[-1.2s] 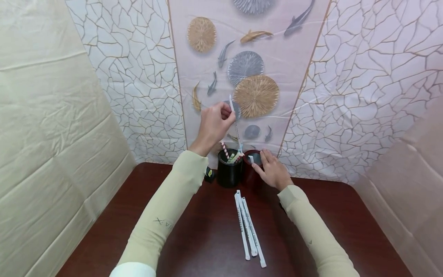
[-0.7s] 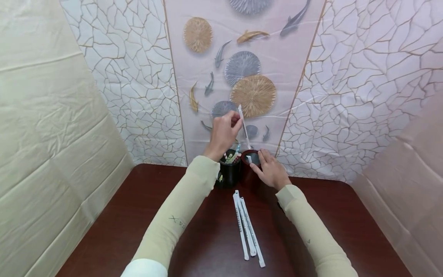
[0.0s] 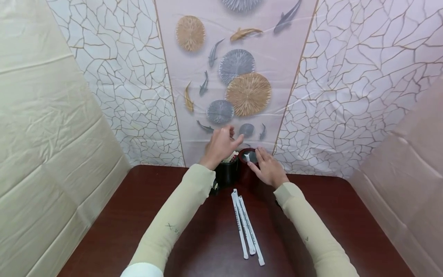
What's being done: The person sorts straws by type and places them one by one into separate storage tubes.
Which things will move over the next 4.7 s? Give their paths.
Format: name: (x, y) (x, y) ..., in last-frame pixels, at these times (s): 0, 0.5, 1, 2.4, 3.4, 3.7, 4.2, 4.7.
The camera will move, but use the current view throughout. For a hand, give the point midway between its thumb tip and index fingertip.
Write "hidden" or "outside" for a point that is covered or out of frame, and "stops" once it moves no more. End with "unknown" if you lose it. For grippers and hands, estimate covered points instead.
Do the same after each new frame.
white paper-wrapped straw: (239, 225) (239, 225) (239, 225) (239, 225) (237, 224) (237, 224) (235, 223) (231, 217)
left hand: (243, 133) (231, 145) (226, 169) (237, 208) (238, 208) (238, 208) (237, 208) (234, 201)

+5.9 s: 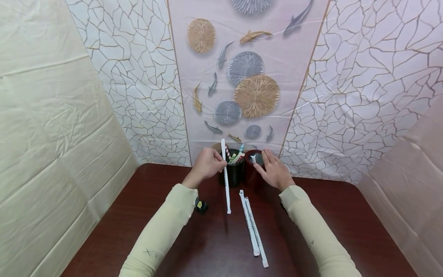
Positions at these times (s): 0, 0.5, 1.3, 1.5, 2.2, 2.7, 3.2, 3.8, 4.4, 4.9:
white paper-wrapped straw: (226, 176) (234, 141) (247, 120) (250, 127) hidden hidden hidden hidden hidden hidden
left hand: (229, 163) (235, 133) (248, 115) (251, 120) (255, 138) (248, 137) (242, 152) (243, 177) (246, 197) (246, 207)

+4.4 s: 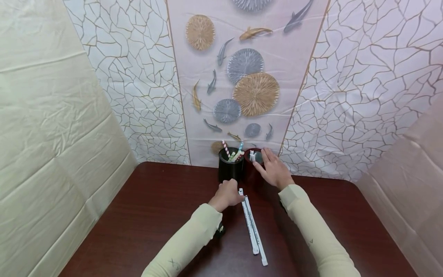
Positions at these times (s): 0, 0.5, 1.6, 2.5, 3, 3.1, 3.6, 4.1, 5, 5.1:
white paper-wrapped straw: (248, 221) (248, 221) (244, 221) (240, 214) (232, 204) (230, 201) (227, 175) (227, 134) (249, 123) (250, 128)
left hand: (245, 196) (246, 206) (247, 208) (243, 200) (236, 192) (234, 189) (228, 164) (229, 128) (251, 119) (252, 122)

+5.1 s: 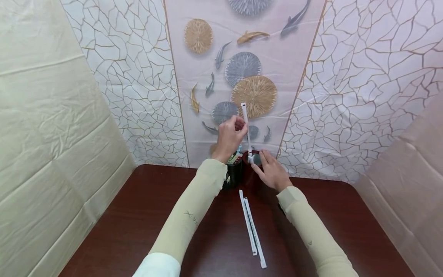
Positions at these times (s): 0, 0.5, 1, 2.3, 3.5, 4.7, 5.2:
white paper-wrapped straw: (248, 222) (248, 222) (248, 222) (248, 222) (248, 222) (242, 215) (236, 207)
left hand: (250, 124) (252, 134) (246, 132) (248, 187) (248, 208) (246, 203) (240, 193)

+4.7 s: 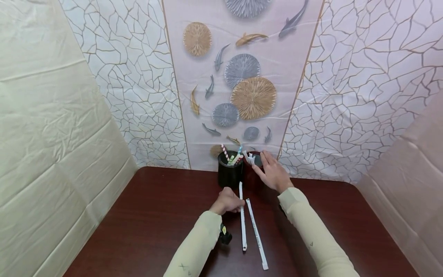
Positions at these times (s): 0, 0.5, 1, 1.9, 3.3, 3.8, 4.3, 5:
white paper-wrapped straw: (243, 216) (237, 208) (229, 188) (234, 126) (252, 150) hidden hidden hidden
left hand: (247, 204) (241, 194) (233, 176) (238, 122) (255, 134) (244, 135) (241, 154) (245, 188)

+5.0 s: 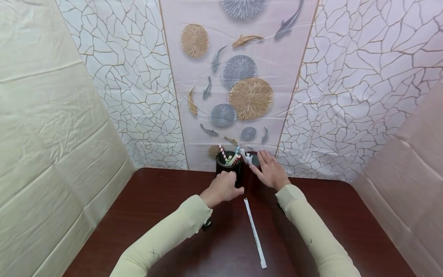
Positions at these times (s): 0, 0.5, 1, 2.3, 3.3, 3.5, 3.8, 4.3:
white paper-wrapped straw: (255, 233) (255, 233) (255, 233) (249, 227) (230, 195) (225, 184) (224, 163) (233, 129)
left hand: (243, 188) (249, 206) (254, 215) (249, 213) (229, 182) (225, 172) (224, 152) (235, 122)

